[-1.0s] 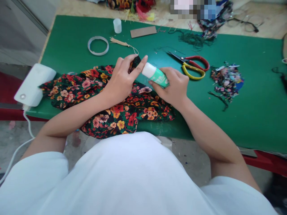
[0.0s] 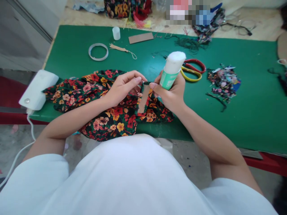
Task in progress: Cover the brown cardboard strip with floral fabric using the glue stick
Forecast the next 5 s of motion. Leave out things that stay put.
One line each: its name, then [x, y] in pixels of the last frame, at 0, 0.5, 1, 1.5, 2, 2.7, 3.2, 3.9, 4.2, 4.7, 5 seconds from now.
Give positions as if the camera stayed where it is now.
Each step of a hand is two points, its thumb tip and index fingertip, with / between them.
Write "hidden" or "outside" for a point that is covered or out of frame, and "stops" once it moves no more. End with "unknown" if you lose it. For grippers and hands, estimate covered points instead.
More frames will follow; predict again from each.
green and white glue stick: [170, 73] [171, 78] [164, 80] [167, 79] [168, 77] [184, 60] [185, 54] [188, 47] stops
cardboard strip backed with floral fabric: [144, 99] [146, 105] [142, 105] [144, 105] [143, 104] [144, 103] [149, 94] [147, 95] [152, 90] [169, 75] [156, 85]
large black floral fabric: [107, 111] [107, 111] [107, 111] [107, 111] [107, 111] [107, 111] [107, 111] [107, 111] [107, 111] [102, 113] [94, 111]
left hand: [143, 75]/[144, 83] [149, 85]/[139, 93] [147, 87]/[136, 95] [147, 86]/[137, 94] [145, 82]/[138, 92] [148, 83]/[134, 93] [146, 73]/[134, 86] [148, 78]/[134, 88] [142, 76]/[143, 81] [139, 102]/[138, 110] [121, 106]/[115, 109]
right hand: [145, 85]/[158, 81] [142, 93]/[155, 86] [139, 93]/[152, 88] [141, 92]/[153, 87] [142, 89]/[153, 86] [164, 62]/[168, 72] [167, 58]/[181, 57] [163, 72]/[161, 80] [151, 78]/[152, 91] [170, 58]/[164, 73] [149, 74]/[156, 86]

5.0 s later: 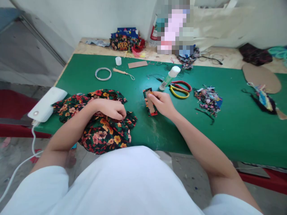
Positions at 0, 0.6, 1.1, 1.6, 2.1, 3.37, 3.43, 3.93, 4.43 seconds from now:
cardboard strip backed with floral fabric: [150, 102] [142, 103] [142, 99] [143, 100] [146, 101] stops
thin white tape roll: [103, 73] [103, 73] [103, 73] [103, 73] [105, 73] [133, 85] [133, 87] [143, 90] [145, 100]
scissors with red and yellow handles: [176, 88] [176, 88] [176, 88] [176, 88] [176, 88] [176, 84] [165, 88] [157, 93] [168, 90]
left hand: [121, 118]/[116, 121] [131, 105]/[127, 107] [134, 104]/[137, 100] [126, 85]/[127, 83] [107, 80]/[108, 78] [134, 92]/[131, 81] [134, 92]/[132, 82] [138, 100]/[138, 90] [140, 110]/[137, 112]
right hand: [145, 93]/[151, 102] [139, 109]/[145, 102] [144, 100]/[143, 97] [147, 96]/[146, 94] [186, 77]/[187, 80] [157, 90]/[170, 88] [154, 91]/[167, 90] [146, 97]/[156, 93] [152, 94]/[161, 91]

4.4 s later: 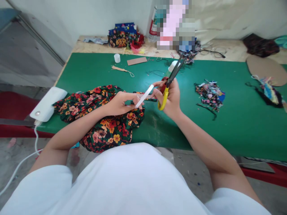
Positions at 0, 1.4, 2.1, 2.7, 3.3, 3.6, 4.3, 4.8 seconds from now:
thin white tape roll: [144, 96] [148, 102] [148, 99] [148, 101] [143, 94] [142, 91] [135, 90] [135, 93]
scissors with red and yellow handles: [168, 85] hidden [168, 86] [165, 88] [168, 87] [168, 87] [161, 92] [154, 98]
left hand: [140, 107]/[137, 109] [147, 113]/[147, 110] [143, 111]/[142, 113] [144, 113]/[141, 113] [132, 88]/[137, 100] [125, 77]/[131, 85] [130, 81]/[130, 85] [132, 83]/[129, 88]

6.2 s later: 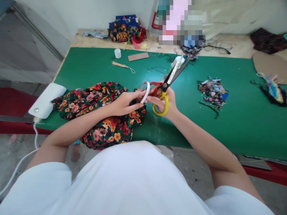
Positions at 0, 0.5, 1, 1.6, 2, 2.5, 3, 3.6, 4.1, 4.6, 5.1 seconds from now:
thin white tape roll: [145, 93] [144, 94] [144, 91] [138, 91] [139, 93] [138, 88] [142, 86] [143, 86] [141, 87] stops
scissors with red and yellow handles: [165, 88] [164, 85] [170, 84] [157, 92] [152, 97] [155, 93] [158, 90] [158, 92] [159, 95] [157, 97] [156, 96]
left hand: [143, 104]/[145, 100] [145, 107]/[143, 104] [139, 94]/[138, 98] [133, 85]/[130, 79] [142, 96]/[142, 87] [140, 97]/[142, 88] [138, 96]/[142, 88] [136, 96]/[141, 89] [134, 96]/[138, 90] [134, 98]/[136, 91] [135, 97]/[138, 90]
right hand: [144, 99]/[151, 92] [145, 96]/[151, 90] [151, 89]/[159, 87] [142, 104]/[150, 95] [139, 108]/[147, 98] [139, 102]/[150, 95] [142, 97]/[153, 93] [141, 100]/[153, 94] [144, 99]/[150, 93] [140, 104]/[146, 95] [140, 103]/[146, 94]

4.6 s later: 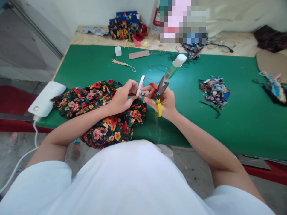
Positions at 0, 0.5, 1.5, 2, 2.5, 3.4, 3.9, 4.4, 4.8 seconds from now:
thin white tape roll: [141, 86] [140, 86] [142, 87] [142, 87] [143, 88] [144, 88] [142, 92] [141, 94] [144, 94]
scissors with red and yellow handles: [158, 96] [157, 95] [156, 95] [154, 96] [150, 97] [153, 97] [158, 95] [159, 94] [168, 87]
left hand: [134, 97]/[137, 90] [136, 96]/[139, 88] [136, 96]/[138, 94] [136, 98]/[139, 92] [136, 97]/[137, 98] [137, 97]/[140, 97] [142, 101]/[146, 95] [143, 106]/[146, 92] [144, 105]/[147, 94]
right hand: [140, 103]/[147, 94] [141, 102]/[147, 93] [140, 105]/[149, 94] [140, 106]/[149, 95] [137, 105]/[149, 96] [138, 104]/[149, 95] [142, 99]/[151, 92] [141, 98]/[154, 92] [146, 95]/[157, 88]

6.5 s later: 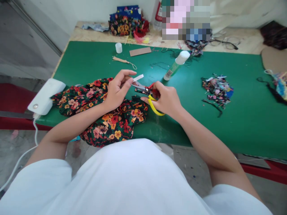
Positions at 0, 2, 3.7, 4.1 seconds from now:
cardboard strip backed with floral fabric: [142, 91] [142, 91] [150, 92] [150, 96]
thin white tape roll: [136, 79] [124, 77] [122, 78] [122, 78]
scissors with red and yellow handles: [148, 93] [149, 91] [164, 88] [163, 90]
small white piece of tape: hidden [136, 74] [141, 81] [142, 88]
left hand: [132, 80]/[136, 74] [132, 81]/[129, 78] [136, 94]/[140, 85] [137, 93]/[138, 91]
right hand: [140, 97]/[150, 92] [142, 92]/[155, 94] [166, 92]/[168, 91] [168, 92]/[168, 90]

